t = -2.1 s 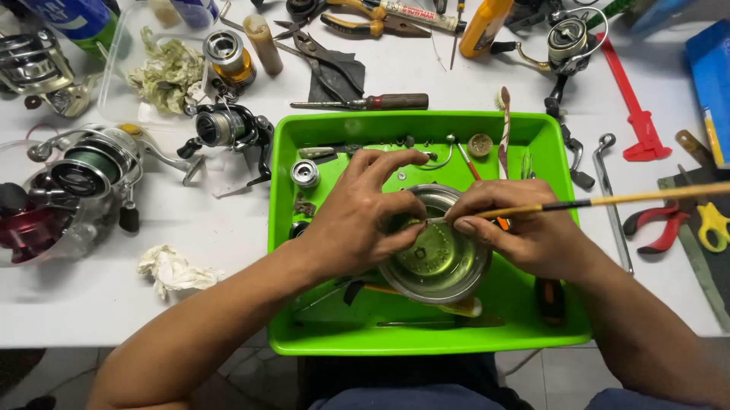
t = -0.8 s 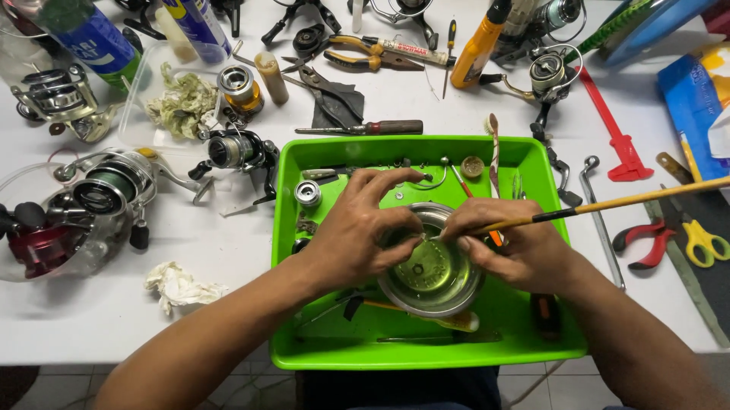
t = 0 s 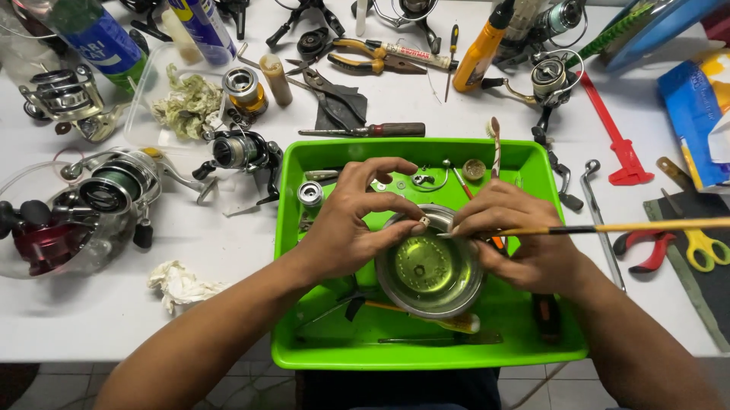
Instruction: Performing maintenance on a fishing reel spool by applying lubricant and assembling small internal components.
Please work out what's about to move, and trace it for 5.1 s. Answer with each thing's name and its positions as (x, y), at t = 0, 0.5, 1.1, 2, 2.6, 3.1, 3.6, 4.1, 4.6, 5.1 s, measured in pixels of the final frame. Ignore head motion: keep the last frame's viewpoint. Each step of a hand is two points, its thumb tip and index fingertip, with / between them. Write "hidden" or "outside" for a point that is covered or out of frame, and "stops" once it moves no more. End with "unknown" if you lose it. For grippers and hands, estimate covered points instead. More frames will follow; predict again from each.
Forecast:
long yellow paintbrush with black band: (584, 229) (590, 269) (591, 260) (583, 249) (579, 249) (578, 240) (585, 248) (595, 231) (551, 238) (557, 256)
tiny metal reel part: (424, 222) (427, 233) (427, 235) (428, 237) (429, 241) (430, 241) (430, 240) (429, 235) stops
left hand: (419, 227)/(422, 216) (424, 240)/(424, 231) (425, 240)/(427, 231) (425, 243)/(428, 232) (426, 245)/(428, 235) (426, 245)/(427, 235) (424, 243)/(427, 233) (422, 238)/(427, 228) (428, 227)/(429, 218) (430, 234)/(430, 224)
right hand: (461, 249)/(450, 240) (457, 243)/(452, 245) (459, 242)/(451, 244) (459, 243)/(449, 240) (457, 246)/(447, 246) (459, 244)/(450, 242) (459, 247)/(449, 245) (465, 245)/(455, 242) (447, 232)/(436, 223) (444, 236)/(434, 227)

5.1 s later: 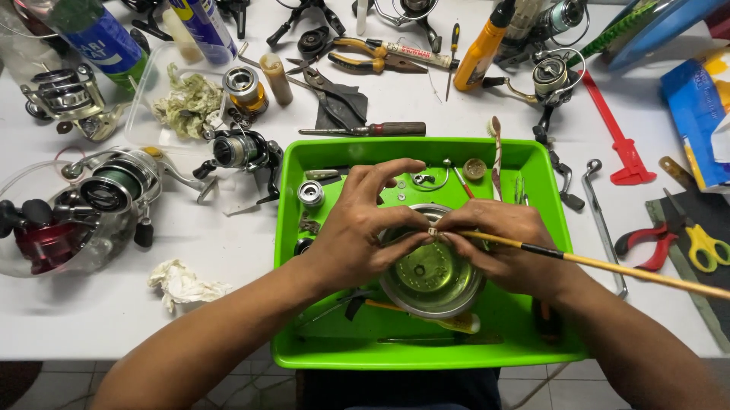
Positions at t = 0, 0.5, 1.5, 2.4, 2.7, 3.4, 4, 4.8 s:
long yellow paintbrush with black band: (558, 255) (553, 269) (573, 230) (574, 229) (576, 226) (565, 260) (563, 275) (540, 301)
left hand: (430, 233)/(430, 224) (429, 241)/(429, 227) (425, 237)/(421, 230) (425, 240)/(422, 234) (432, 238)/(428, 231) (434, 235)/(434, 226) (434, 237)/(426, 230) (435, 248)/(429, 236)
right hand: (444, 235)/(434, 227) (441, 239)/(434, 228) (457, 237)/(442, 228) (456, 239)/(446, 237) (460, 237)/(450, 235) (447, 239)/(439, 230) (445, 241)/(437, 231) (442, 247)/(434, 238)

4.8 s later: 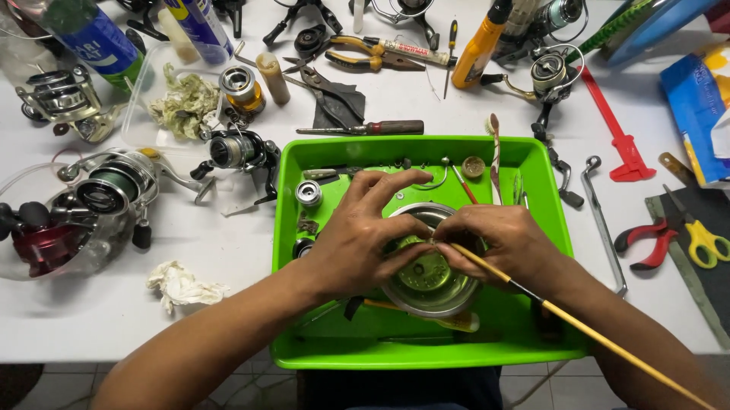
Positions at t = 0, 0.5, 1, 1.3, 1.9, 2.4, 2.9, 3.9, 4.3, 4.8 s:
long yellow paintbrush with black band: (538, 300) (575, 213) (557, 222) (544, 186) (586, 227) (572, 230) (572, 218) (576, 230) (573, 217) (573, 211)
tiny metal reel part: (432, 240) (425, 233) (422, 226) (424, 230) (427, 233) (427, 238) (428, 242) (428, 237) (429, 241) (430, 243)
left hand: (433, 247)/(427, 235) (426, 236)/(421, 229) (422, 226)/(414, 222) (423, 232)/(418, 224) (427, 233)/(419, 226) (431, 235)/(418, 231) (432, 239)/(418, 235) (433, 236)/(417, 231) (433, 238)/(418, 232) (434, 241)/(421, 236)
right hand: (440, 246)/(432, 237) (463, 226)/(462, 221) (453, 239)/(447, 227) (446, 241)/(443, 231) (464, 236)/(456, 230) (456, 240)/(450, 234) (461, 241)/(451, 237) stops

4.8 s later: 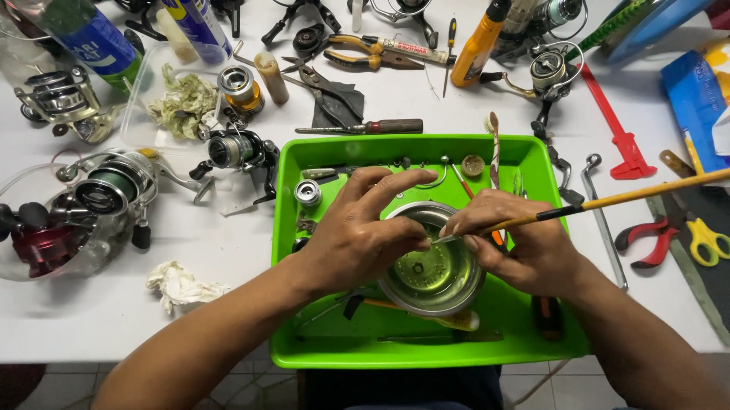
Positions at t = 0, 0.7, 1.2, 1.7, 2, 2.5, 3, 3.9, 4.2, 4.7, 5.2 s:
long yellow paintbrush with black band: (573, 208) (582, 217) (583, 230) (532, 304) (536, 303) (523, 306) (548, 195) (585, 236) (576, 250) (584, 224) (587, 218)
tiny metal reel part: (429, 241) (428, 239) (429, 233) (436, 239) (435, 238) (435, 235) (422, 221) (427, 232) (426, 234) (429, 238) (429, 240)
left hand: (433, 239)/(420, 234) (433, 239)/(420, 234) (430, 230)/(427, 224) (434, 237)/(430, 232) (436, 237)/(429, 231) (433, 235)/(434, 226) (420, 222)/(416, 215) (423, 234)/(419, 227) (425, 234)/(420, 228) (428, 236)/(421, 232) (431, 237)/(423, 233)
right hand: (462, 239)/(451, 234) (462, 236)/(453, 232) (475, 227)/(457, 224) (436, 241)/(434, 233) (439, 241)/(432, 234) (441, 241)/(433, 230) (460, 221)/(451, 232) (472, 233)/(464, 232) (463, 238)/(457, 238) (475, 226)/(466, 231) (476, 228)/(467, 233)

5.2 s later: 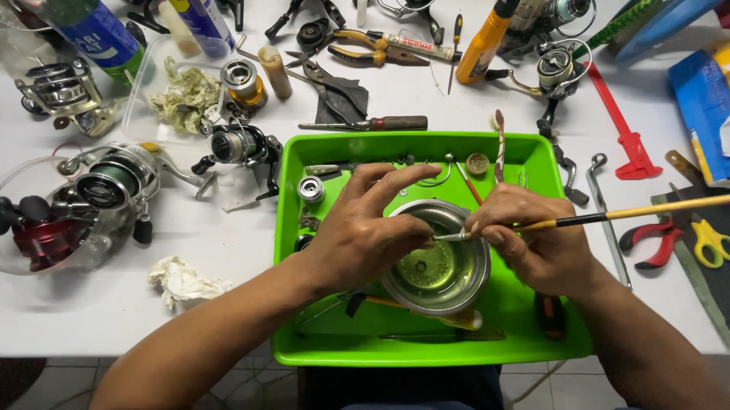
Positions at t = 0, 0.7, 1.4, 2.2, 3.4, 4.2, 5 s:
long yellow paintbrush with black band: (594, 218) (603, 228) (618, 206) (607, 236) (596, 229) (548, 246) (542, 231)
right hand: (481, 227)/(472, 232) (488, 232)/(476, 236) (512, 226)/(495, 226) (496, 246)/(477, 242) (491, 238)/(473, 233) (447, 240)/(443, 230) (445, 238)/(444, 230)

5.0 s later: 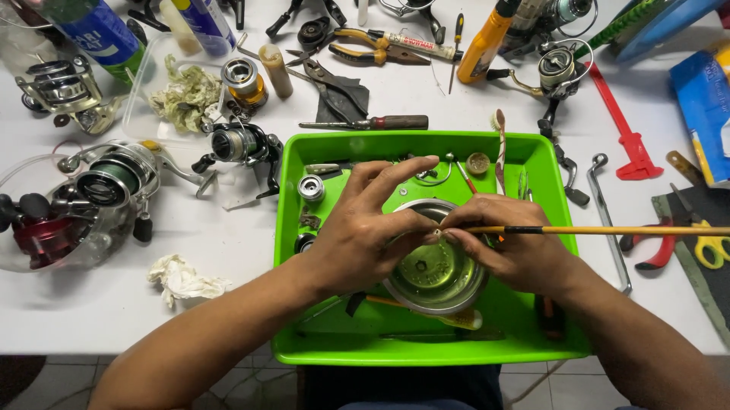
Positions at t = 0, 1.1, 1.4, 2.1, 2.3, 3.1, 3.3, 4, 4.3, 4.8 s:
long yellow paintbrush with black band: (543, 230) (563, 217) (540, 209) (630, 216) (612, 233) (601, 242) (608, 241) (611, 224) (610, 226) (612, 264)
left hand: (436, 233)/(433, 226) (432, 232)/(424, 222) (433, 237)/(426, 224) (420, 228)/(428, 223) (421, 229)/(428, 223) (431, 238)/(427, 229) stops
right hand: (445, 237)/(444, 229) (467, 225)/(462, 221) (446, 239)/(453, 232) (518, 221)/(499, 219) (498, 229)/(486, 222) (489, 234)/(476, 230) (493, 235)/(480, 229) (500, 229)/(483, 225) (499, 234)/(485, 228) (500, 245)/(482, 240)

